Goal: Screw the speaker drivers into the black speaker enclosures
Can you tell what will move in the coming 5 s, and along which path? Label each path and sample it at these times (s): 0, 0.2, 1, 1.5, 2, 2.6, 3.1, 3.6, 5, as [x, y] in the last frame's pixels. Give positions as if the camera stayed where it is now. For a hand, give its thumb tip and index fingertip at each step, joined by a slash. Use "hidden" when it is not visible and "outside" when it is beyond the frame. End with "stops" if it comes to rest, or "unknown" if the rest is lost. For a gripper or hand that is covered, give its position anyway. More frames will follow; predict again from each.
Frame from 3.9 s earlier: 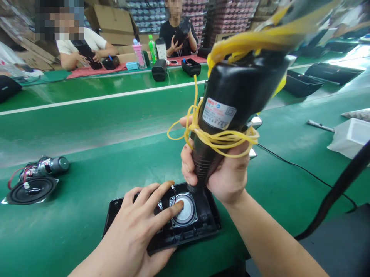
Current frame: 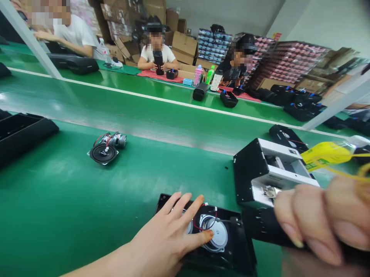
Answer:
black electric screwdriver with yellow cord: hidden hidden [263, 183] [259, 195] [329, 195] outside outside outside [275, 185]
left hand: [186, 258]/[215, 233] [189, 258]/[215, 233] [191, 260]/[215, 232] [189, 262]/[215, 231] [178, 250]/[213, 233] [208, 248]/[218, 233] [181, 231]/[195, 214] [182, 240]/[197, 221] [188, 244]/[199, 223]

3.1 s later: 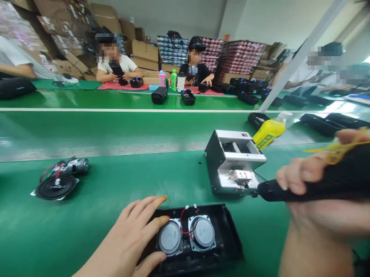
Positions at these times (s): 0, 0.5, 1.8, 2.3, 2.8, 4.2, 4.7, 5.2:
black electric screwdriver with yellow cord: [306, 165] [266, 189] [201, 176] [202, 190] [195, 200] [333, 143] [269, 161] [170, 188]
left hand: [157, 244]/[168, 220] [161, 252]/[173, 226] [168, 253]/[176, 227] [163, 251]/[174, 230] [159, 249]/[177, 226] unknown

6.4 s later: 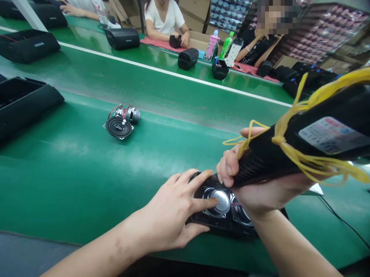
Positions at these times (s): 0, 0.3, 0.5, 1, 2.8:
black electric screwdriver with yellow cord: [292, 148] [288, 153] [285, 153] outside outside
left hand: [205, 229]/[220, 204] [203, 226]/[221, 202] [203, 226]/[220, 203] [188, 217]/[217, 202] [217, 220]/[244, 202]
right hand: [350, 157]/[243, 134] [291, 169]/[236, 145] [309, 174]/[233, 151] unknown

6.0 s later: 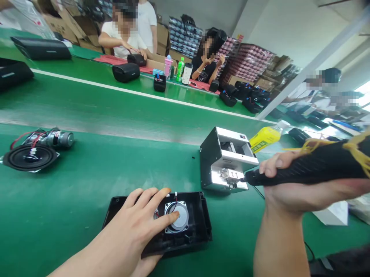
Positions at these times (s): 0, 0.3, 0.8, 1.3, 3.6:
black electric screwdriver with yellow cord: [315, 165] [315, 165] [279, 192] [222, 236] [329, 169]
left hand: [159, 245]/[180, 216] [151, 242]/[180, 216] [144, 249]/[173, 218] [154, 248]/[174, 217] [146, 250]/[174, 220]
right hand: outside/[300, 152] outside/[288, 159] unknown

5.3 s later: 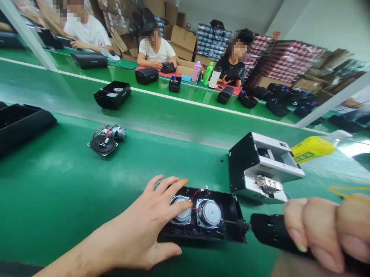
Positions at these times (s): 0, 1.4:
black electric screwdriver with yellow cord: [324, 240] [245, 229]
left hand: [173, 247]/[193, 207] [181, 243]/[190, 209]
right hand: outside/[324, 210] [248, 246]/[217, 229]

